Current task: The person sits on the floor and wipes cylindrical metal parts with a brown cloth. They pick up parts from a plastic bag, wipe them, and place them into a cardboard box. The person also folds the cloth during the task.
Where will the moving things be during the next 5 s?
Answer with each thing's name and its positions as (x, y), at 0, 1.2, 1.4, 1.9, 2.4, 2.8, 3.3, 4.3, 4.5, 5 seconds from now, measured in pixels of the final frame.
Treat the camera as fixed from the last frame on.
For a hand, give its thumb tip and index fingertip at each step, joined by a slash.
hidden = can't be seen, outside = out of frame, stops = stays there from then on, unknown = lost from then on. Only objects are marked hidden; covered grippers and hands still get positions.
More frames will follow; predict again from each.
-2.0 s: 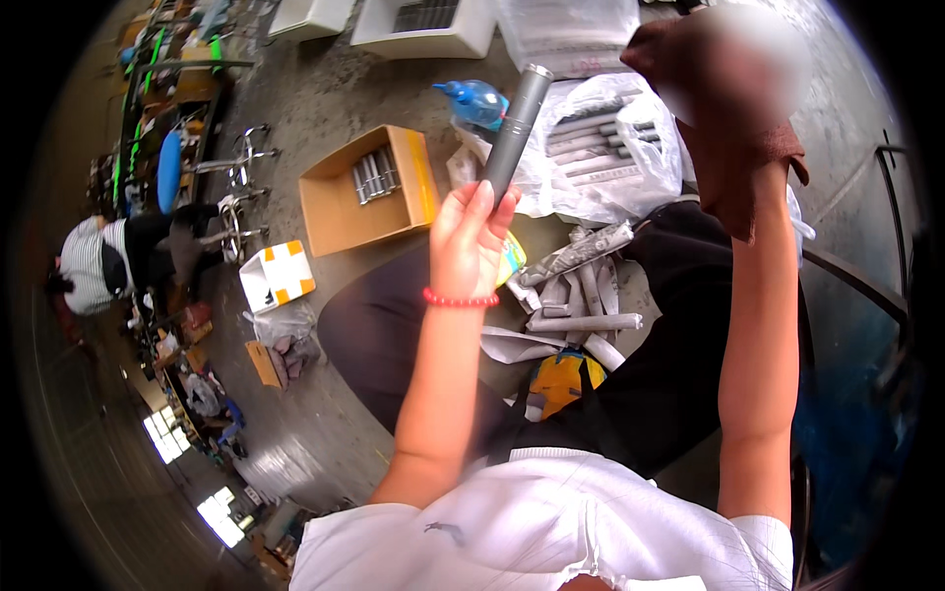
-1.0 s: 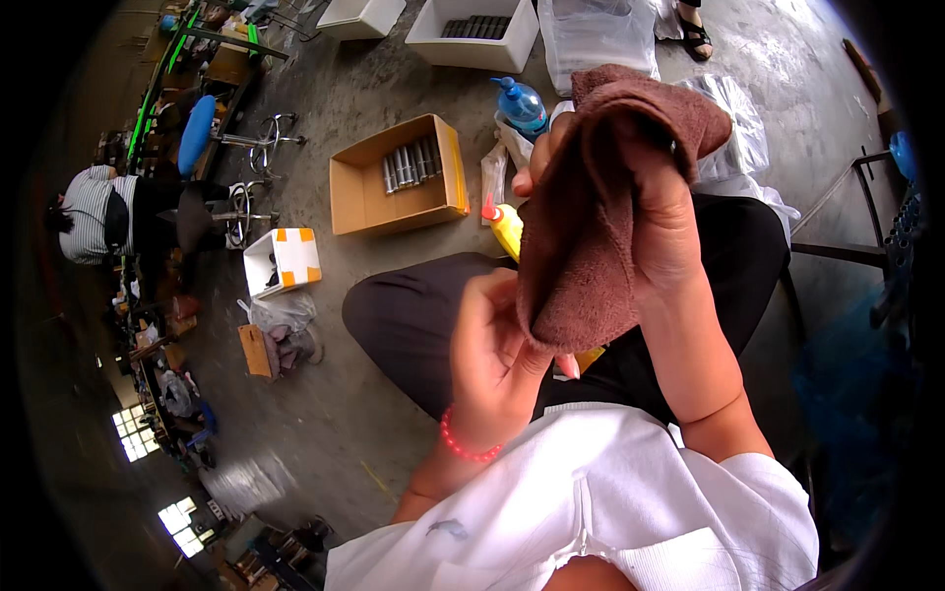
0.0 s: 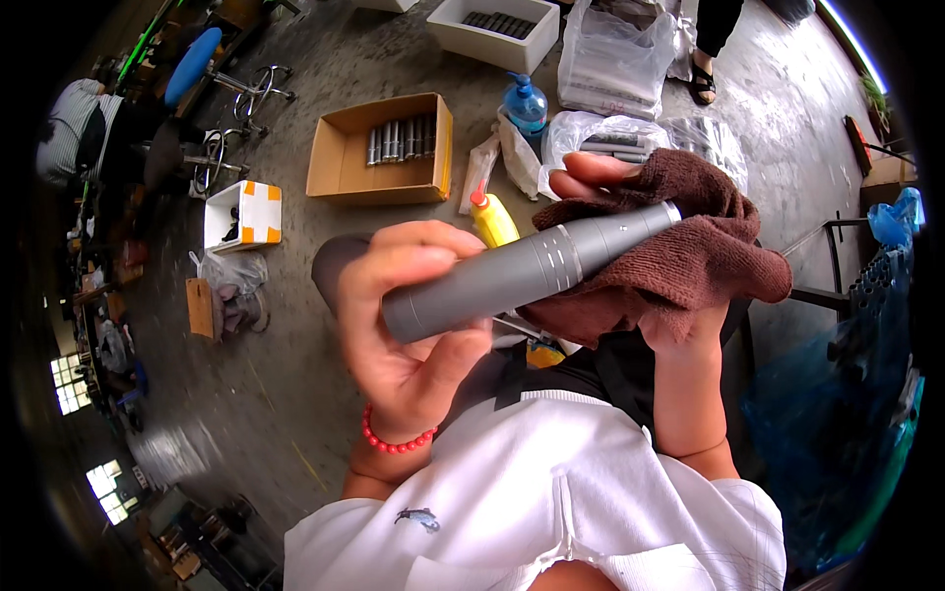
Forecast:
gray metal tube: (532, 269) (547, 295) (578, 275) (597, 337) (545, 270) (578, 274) (620, 218) (688, 233) (688, 251) (594, 364)
brown cloth: (679, 259) (667, 291) (727, 335) (728, 310) (581, 333) (605, 331) (593, 293) (655, 280) (657, 303) (687, 284)
left hand: (482, 332)/(441, 264) (548, 338)/(532, 224) (479, 271)/(532, 243) (563, 391)/(556, 304) (556, 271)/(538, 264) (600, 312)/(574, 255) (575, 194)/(572, 155) (612, 339)/(601, 308) (621, 389)/(617, 361) (615, 371)/(603, 332)
right hand: (702, 198)/(589, 149) (660, 279)/(632, 217) (688, 293)/(668, 210) (732, 299)/(676, 232) (609, 294)/(627, 207) (556, 350)/(565, 285) (577, 272)/(573, 235) (617, 264)/(653, 217) (646, 297)/(642, 238) (664, 297)/(645, 226)

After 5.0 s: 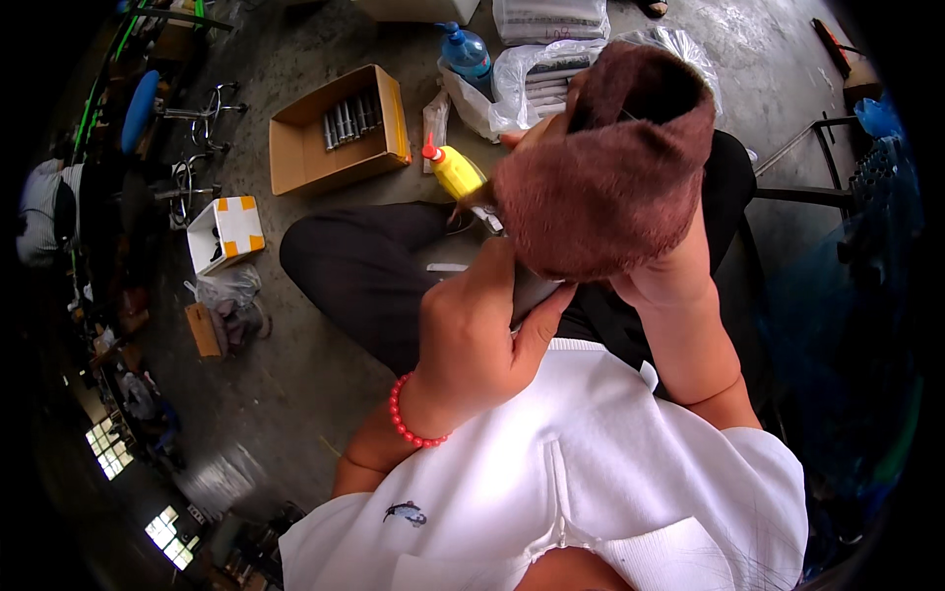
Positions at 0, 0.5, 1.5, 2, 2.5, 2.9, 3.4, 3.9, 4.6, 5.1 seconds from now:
gray metal tube: (532, 291) (550, 257) (568, 269) (588, 274) (592, 282) (592, 286) (604, 279) (571, 276) (535, 273) (513, 265)
brown cloth: (613, 170) (621, 105) (631, 198) (645, 205) (650, 215) (649, 223) (665, 225) (576, 316) (567, 180) (538, 172)
left hand: (560, 295)/(535, 252) (562, 345)/(556, 288) (574, 304)/(589, 288) (584, 308)/(596, 280) (588, 309)/(595, 279) (595, 315)/(600, 282) (603, 322)/(609, 271) (561, 325)/(552, 249) (551, 311)/(539, 241) (535, 307)/(525, 234)
right hand: (576, 188)/(546, 117) (671, 113)/(549, 77) (690, 211)/(563, 169) (709, 261)/(591, 185) (734, 258)/(600, 185) (716, 254)/(594, 195) (721, 268)/(601, 168) (525, 179)/(522, 176) (501, 167)/(495, 130) (487, 190)/(475, 144)

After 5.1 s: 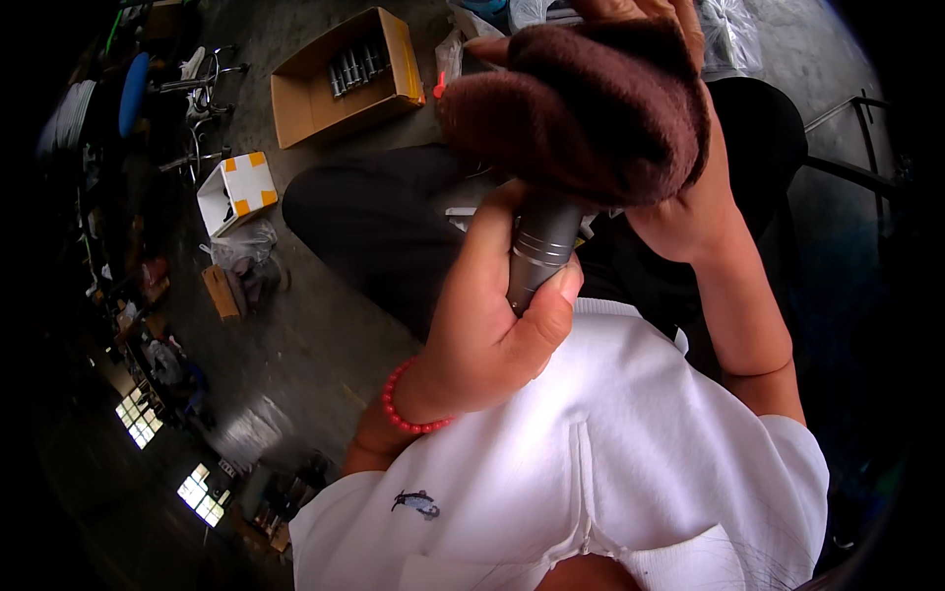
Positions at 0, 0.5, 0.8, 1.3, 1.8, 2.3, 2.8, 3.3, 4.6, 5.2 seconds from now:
gray metal tube: (546, 236) (577, 213) (598, 196) (630, 120) (650, 3) (642, 6) outside (501, 8) (232, 27) (181, 55)
brown cloth: (583, 115) (573, 229) (612, 8) (549, 24) (492, 60) (515, 59) (562, 22) outside (562, 100) (580, 113)
left hand: (573, 295)/(563, 195) (583, 274)/(571, 185) (605, 315)/(589, 180) (657, 213)/(631, 117) outside/(670, 19) outside/(654, 20) outside/(626, 14) (516, 13)/(531, 11) outside/(303, 10) (182, 20)/outside
right hand: (511, 139)/(491, 75) (494, 151)/(465, 100) (600, 4)/outside (544, 30)/(540, 43) (529, 71)/(536, 67) (528, 67)/(529, 61) (560, 29)/(574, 34) outside (525, 105)/(531, 49) (554, 173)/(544, 39)

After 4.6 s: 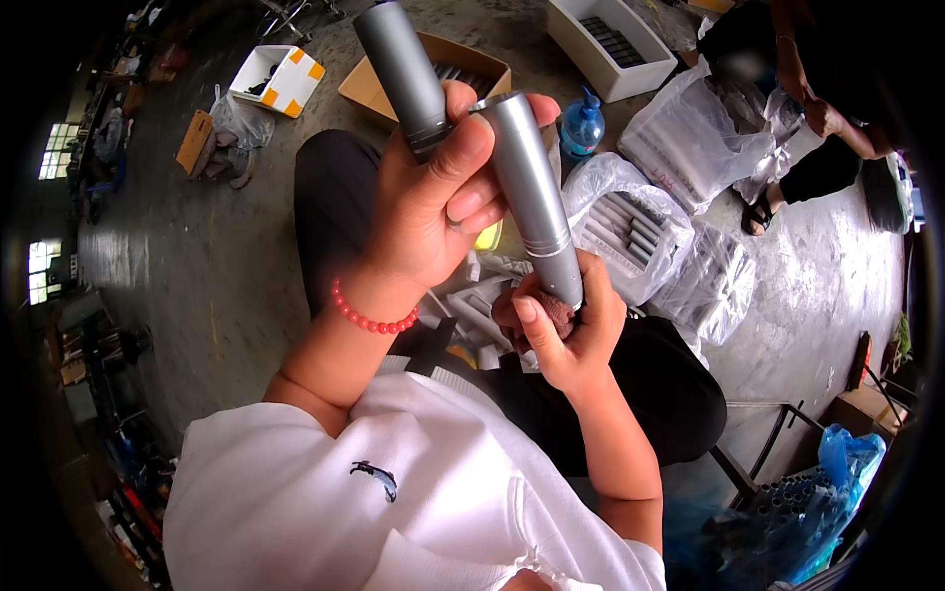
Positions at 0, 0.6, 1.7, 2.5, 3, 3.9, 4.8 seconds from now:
gray metal tube: (409, 89) (362, 91) (306, 110) (329, 130) (337, 130) (269, 154) (263, 144)
gray metal tube: (534, 199) (516, 236) (500, 254) (510, 250) (515, 254) (511, 295) (521, 266)
brown cloth: (529, 315) (523, 355) (528, 347) (528, 358) (554, 380) (531, 387) (542, 350)
left hand: (467, 113)/(456, 131) (392, 79)/(528, 88) (391, 130)/(437, 97) (435, 186)/(473, 77) (398, 153)/(486, 71) (344, 265)/(407, 162) (357, 264)/(396, 136)
right hand: (505, 301)/(545, 264) (479, 372)/(550, 295) (524, 335)/(569, 297) (521, 352)/(556, 314) (499, 368)/(561, 310) (601, 398)/(569, 320) (554, 354)/(630, 289)

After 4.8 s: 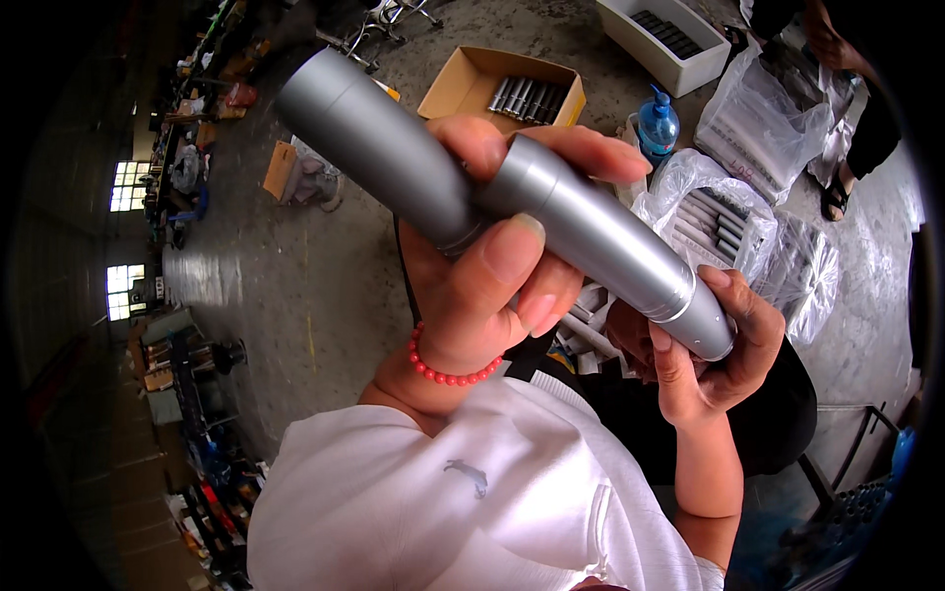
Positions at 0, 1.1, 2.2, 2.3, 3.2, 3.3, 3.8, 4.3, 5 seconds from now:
gray metal tube: (396, 163) (445, 148) (522, 131) (521, 133) (510, 142) (555, 188) (530, 144) (605, 229) (488, 387)
gray metal tube: (613, 248) (645, 237) (609, 176) (609, 176) (588, 159) (601, 167) hidden hidden hidden
brown cloth: (638, 340) (657, 331) (623, 263) (620, 261) (626, 235) (626, 232) (629, 218) (667, 248) (479, 452)
left hand: (482, 257)/(505, 153) (537, 224)/(544, 128) (570, 143)/(555, 130) (568, 143)/(553, 130) (548, 133)/(553, 129) (544, 134)/(548, 133) (563, 144)/(549, 140) (572, 229)/(642, 240) (435, 442)/(518, 387)
right hand: (649, 343)/(714, 278) (673, 309)/(727, 262) (627, 220)/(642, 175) (625, 218)/(640, 174) (604, 191)/(618, 157) (604, 191)/(618, 156) (631, 165)/(638, 138) (685, 178)/(664, 186) (487, 419)/(495, 324)

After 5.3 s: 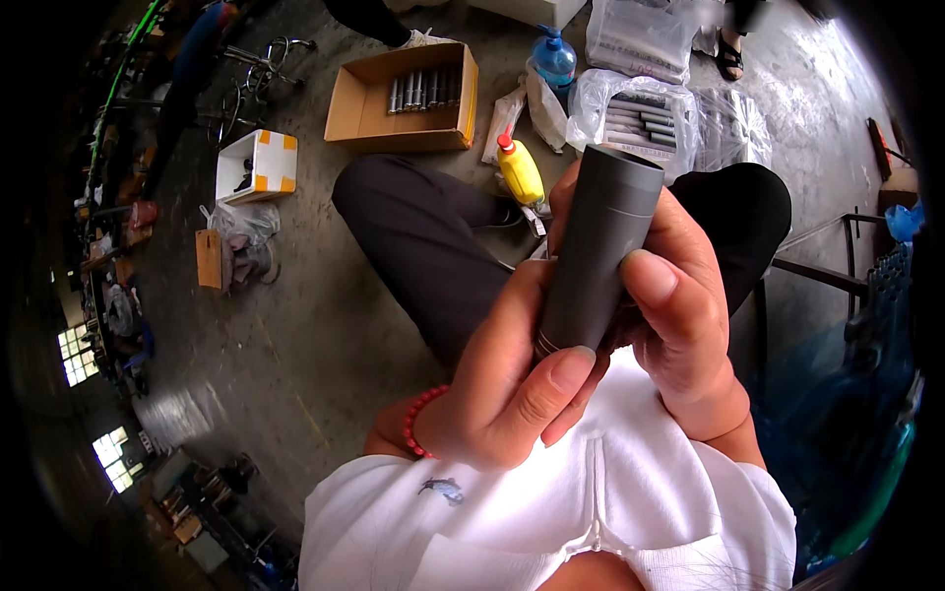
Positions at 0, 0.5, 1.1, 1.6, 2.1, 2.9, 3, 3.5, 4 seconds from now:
gray metal tube: (594, 259) (575, 281) (601, 250) (616, 196) (602, 210) (587, 202) (550, 199) (508, 176) (499, 167)
brown cloth: hidden hidden hidden (645, 242) (643, 255) (613, 257) (594, 251) (582, 255) (553, 237)
left hand: (581, 362)/(596, 290) (551, 376)/(583, 324) (584, 344)/(602, 295) (586, 271)/(586, 216) (543, 281)/(497, 216) (558, 284)/(544, 224) (554, 265)/(562, 235) (525, 221)/(500, 208) (508, 206)/(478, 193)
right hand: (651, 262)/(563, 209) (626, 277)/(537, 244) (672, 241)/(567, 219) (668, 150)/(612, 166) (712, 158)/(643, 140) (630, 179)/(586, 147) (595, 186)/(577, 142) (573, 236)/(545, 160) (554, 227)/(532, 146)

